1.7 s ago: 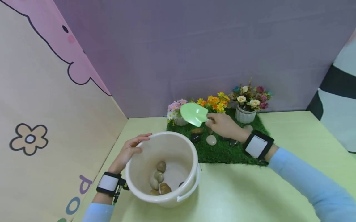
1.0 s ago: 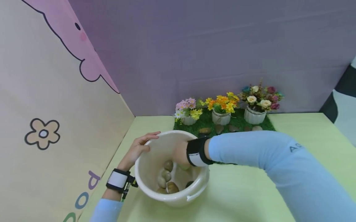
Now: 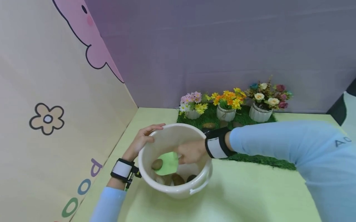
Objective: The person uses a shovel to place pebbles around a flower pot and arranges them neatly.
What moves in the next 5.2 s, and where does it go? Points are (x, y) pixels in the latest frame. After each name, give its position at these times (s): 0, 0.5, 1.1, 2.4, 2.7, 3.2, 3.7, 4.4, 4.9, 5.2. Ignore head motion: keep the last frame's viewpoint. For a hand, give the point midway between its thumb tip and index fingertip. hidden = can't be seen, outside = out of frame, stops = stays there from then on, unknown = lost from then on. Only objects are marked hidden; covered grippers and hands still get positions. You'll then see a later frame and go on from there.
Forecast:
green shovel with wooden handle: (169, 163) (168, 150) (180, 141) (237, 128) (245, 131) (250, 128) (244, 123) (178, 146) (171, 171) (171, 173)
olive-brown oval pebble: (157, 165) (153, 148) (166, 139) (226, 123) (234, 127) (230, 128) stops
right hand: (178, 162) (176, 145) (189, 136) (246, 127) (254, 134) (258, 130) (254, 124) (188, 142) (181, 164) (181, 168)

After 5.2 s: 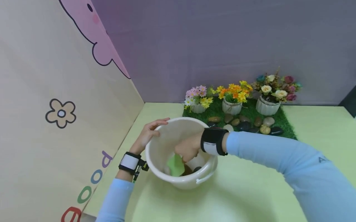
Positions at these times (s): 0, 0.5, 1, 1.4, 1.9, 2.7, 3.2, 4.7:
green shovel with wooden handle: (176, 165) (176, 159) (176, 159) (175, 155) (175, 149) (177, 142) (196, 130) (237, 128)
whitish oval pebble: (167, 169) (162, 160) (163, 161) (161, 155) (160, 149) (162, 140) (180, 127) (227, 124)
right hand: (186, 161) (186, 158) (185, 156) (182, 151) (183, 145) (186, 138) (205, 127) (245, 128)

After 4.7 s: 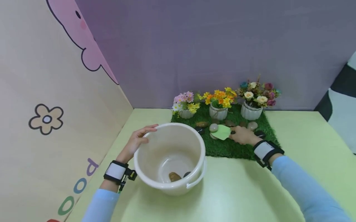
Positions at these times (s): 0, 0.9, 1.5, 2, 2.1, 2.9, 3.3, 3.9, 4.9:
green shovel with wooden handle: (223, 132) (225, 133) (178, 142) (175, 151) (174, 152) (170, 165) (175, 157) (167, 160) hidden
long orange-brown pebble: (175, 177) (175, 177) (175, 177) (175, 177) (175, 177) (163, 158) (164, 158) (157, 161) hidden
right hand: (230, 132) (233, 135) (188, 134) (194, 161) (194, 162) (181, 162) (188, 157) (179, 158) unknown

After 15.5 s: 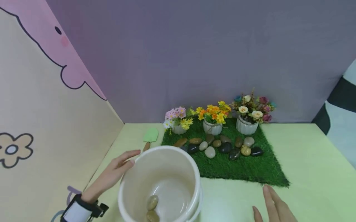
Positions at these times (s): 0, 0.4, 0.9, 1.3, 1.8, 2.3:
white plastic bucket: (160, 187) (187, 201) (248, 218) outside outside hidden
small beige pebble: (152, 202) (173, 212) outside outside hidden hidden
small tan pebble: (152, 216) outside outside hidden hidden hidden
left hand: (138, 153) (159, 168) (211, 176) (264, 175) (228, 188) unknown

